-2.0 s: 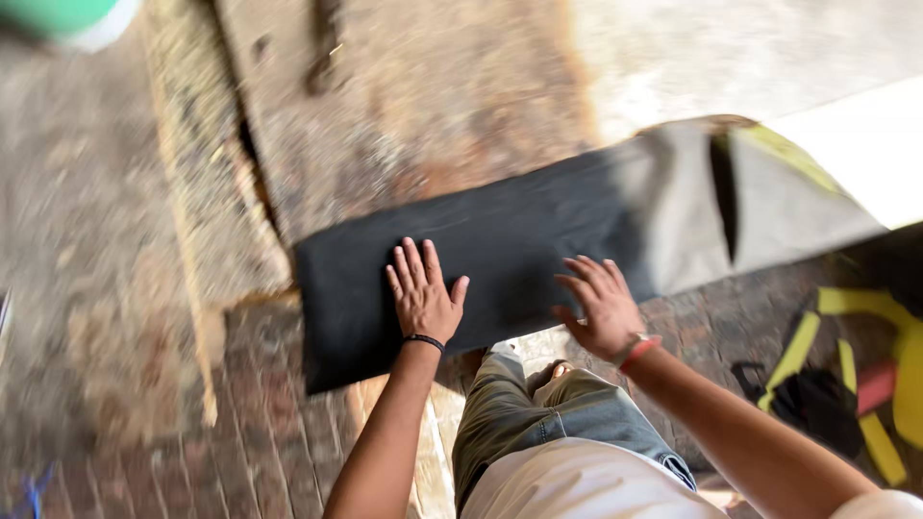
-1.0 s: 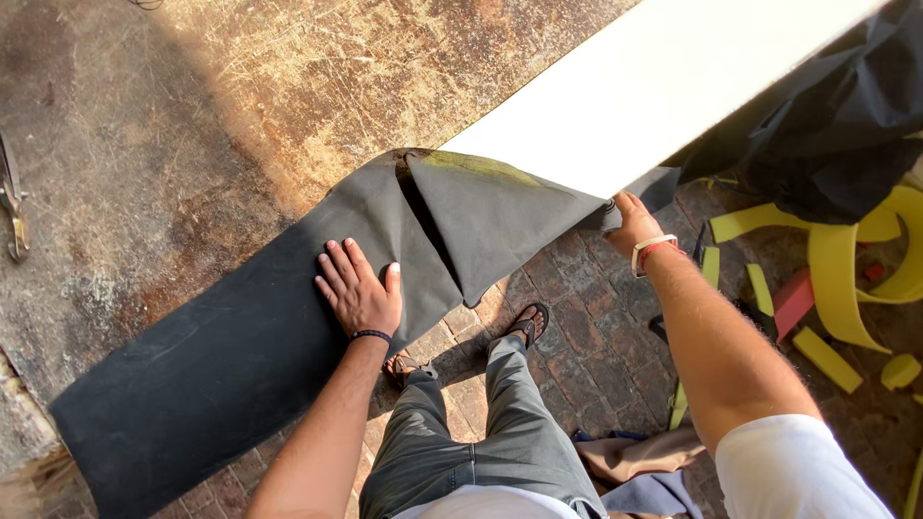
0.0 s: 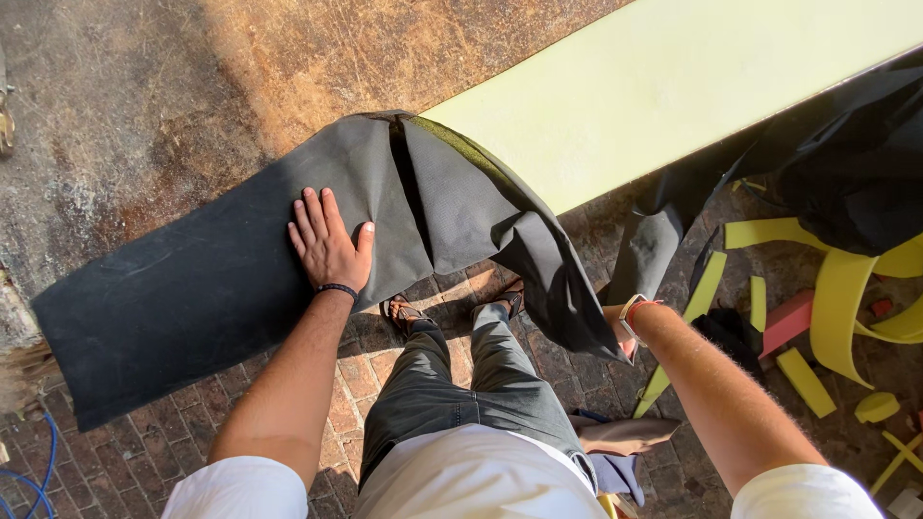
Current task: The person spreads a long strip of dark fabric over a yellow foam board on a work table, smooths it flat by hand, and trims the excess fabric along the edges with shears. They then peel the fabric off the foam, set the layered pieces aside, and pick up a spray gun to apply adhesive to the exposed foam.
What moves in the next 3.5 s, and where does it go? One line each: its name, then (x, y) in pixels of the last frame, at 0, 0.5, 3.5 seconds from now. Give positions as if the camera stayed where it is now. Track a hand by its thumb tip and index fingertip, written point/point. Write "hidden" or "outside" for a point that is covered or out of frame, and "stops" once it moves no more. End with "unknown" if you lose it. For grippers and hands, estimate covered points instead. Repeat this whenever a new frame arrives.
long strip of dark fabric: (332, 238) (326, 251) (429, 176)
left hand: (369, 224)/(323, 188) (371, 223)/(323, 188) (385, 183)/(341, 149)
right hand: (596, 336)/(591, 339) (583, 321)/(571, 302) outside

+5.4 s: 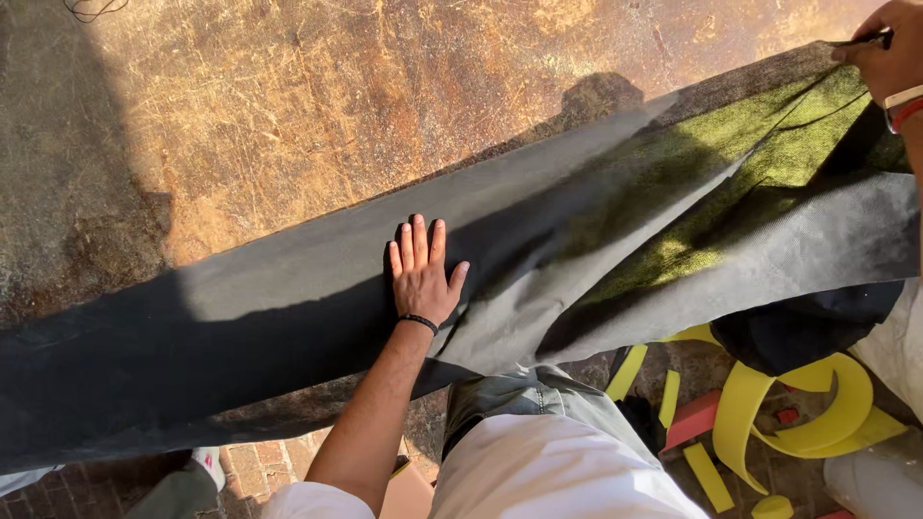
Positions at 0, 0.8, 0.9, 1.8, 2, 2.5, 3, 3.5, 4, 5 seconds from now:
long strip of dark fabric: (483, 267) (495, 255) (497, 254) (535, 263) (527, 255) (554, 264) (692, 226) (692, 220) (677, 224) (751, 196)
left hand: (464, 264)/(438, 222) (585, 222)/(565, 173) (583, 221)/(564, 172) (665, 258)/(654, 202) (656, 256)/(645, 201) (629, 232)/(611, 193) (659, 224)/(631, 183) (689, 221)/(662, 176) (687, 222)/(664, 177) (779, 208)/(758, 153)

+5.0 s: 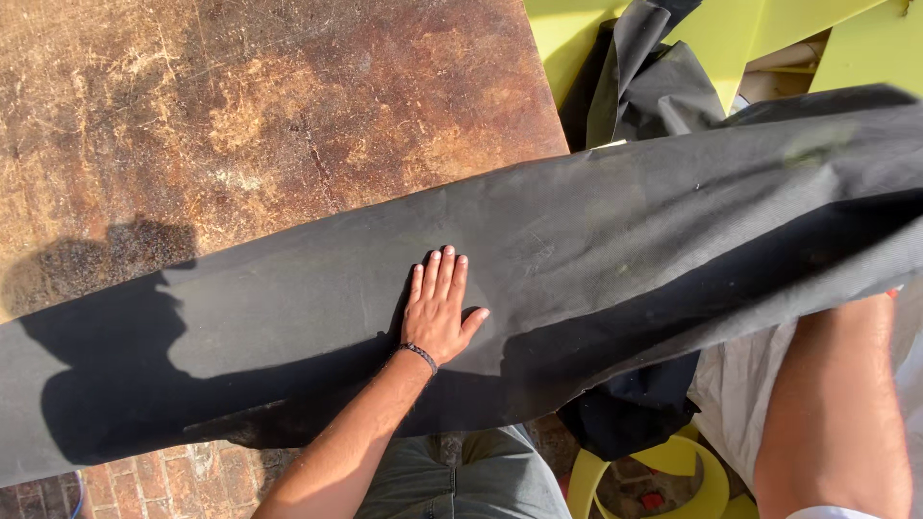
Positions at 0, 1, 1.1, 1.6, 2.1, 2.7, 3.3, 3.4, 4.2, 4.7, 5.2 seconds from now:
long strip of dark fabric: (425, 303) (417, 296) (416, 296) (372, 327) (393, 305) (400, 311) (397, 311) (389, 304) (251, 338) (108, 378) (48, 385)
left hand: (484, 310)/(458, 257) (459, 211)/(441, 178) (429, 219)/(415, 197) (357, 257)/(353, 257) (386, 315)/(391, 270) (415, 306)/(406, 256) (442, 292)/(434, 240) (442, 293)/(435, 241) (256, 305)/(212, 279) (120, 394)/(75, 377) (2, 394)/outside
right hand: outside/(914, 98) (589, 281)/(616, 255) (532, 268)/(560, 226) (428, 296)/(477, 251) (476, 242)/(511, 203) (493, 297)/(546, 265) (518, 263)/(561, 224) (558, 270)/(616, 246) (341, 351)/(348, 294) (158, 384)/(156, 330) (79, 346)/(85, 291)

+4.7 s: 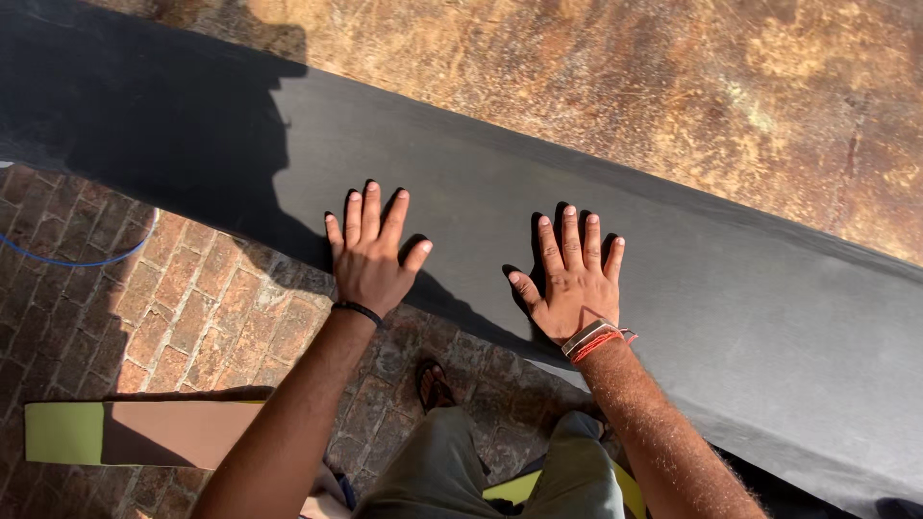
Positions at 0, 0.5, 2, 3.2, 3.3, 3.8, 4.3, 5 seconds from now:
long strip of dark fabric: (447, 223) (275, 154) outside (470, 250) (498, 290) (862, 433) outside outside
left hand: (428, 243)/(403, 194) (305, 153)/(273, 110) (27, 29)/outside (446, 264)/(473, 204) (449, 265)/(478, 209) (634, 324)/(669, 270) (901, 424)/outside (794, 358)/(839, 328)
right hand: (511, 274)/(543, 216) (440, 170)/(480, 119) outside (479, 281)/(543, 288) (532, 310)/(596, 320) (694, 369)/(766, 391) (809, 447)/(878, 451) outside

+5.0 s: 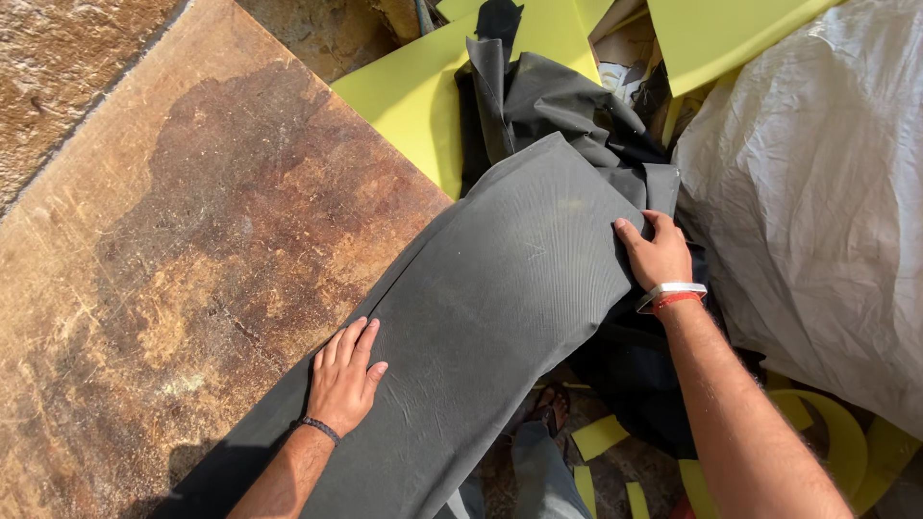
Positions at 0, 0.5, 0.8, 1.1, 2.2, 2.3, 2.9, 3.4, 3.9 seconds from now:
long strip of dark fabric: (440, 339) (347, 409) (333, 415) (375, 417) outside stops
left hand: (384, 362)/(372, 320) (278, 414)/(267, 377) (425, 365)/(401, 317) (431, 365)/(405, 317) outside outside outside outside outside
right hand: (617, 222)/(649, 212) (503, 318)/(527, 273) (425, 317)/(432, 256) (481, 313)/(520, 262) outside outside outside outside outside

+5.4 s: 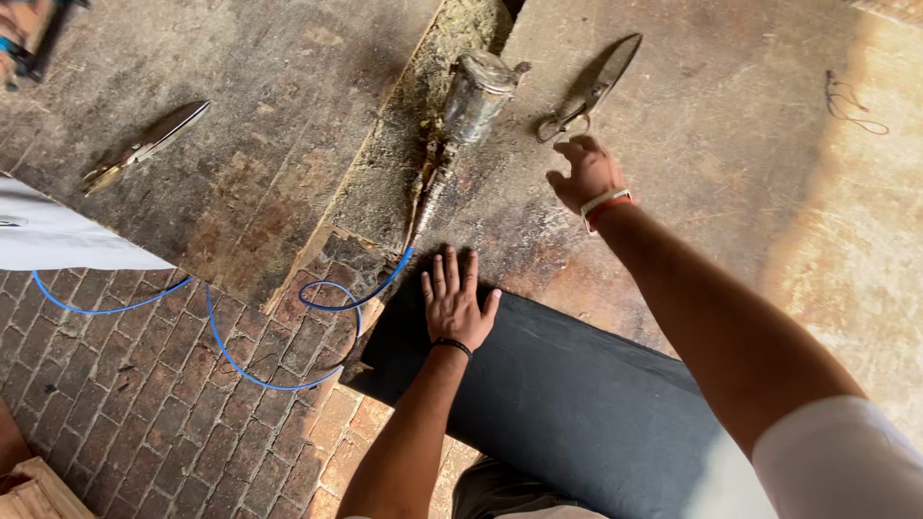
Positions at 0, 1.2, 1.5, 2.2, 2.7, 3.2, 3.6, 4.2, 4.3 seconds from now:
long strip of dark fabric: (606, 418) (606, 418) (606, 418) (606, 418) (606, 418) (606, 418) outside outside outside
large metal shears: (593, 92) (668, 467) outside outside outside outside outside outside outside
left hand: (496, 287)/(470, 248) (500, 320)/(470, 278) (654, 514)/(665, 462) outside outside outside outside outside outside
right hand: (548, 174)/(560, 142) (640, 492)/(637, 500) outside outside outside outside outside outside outside

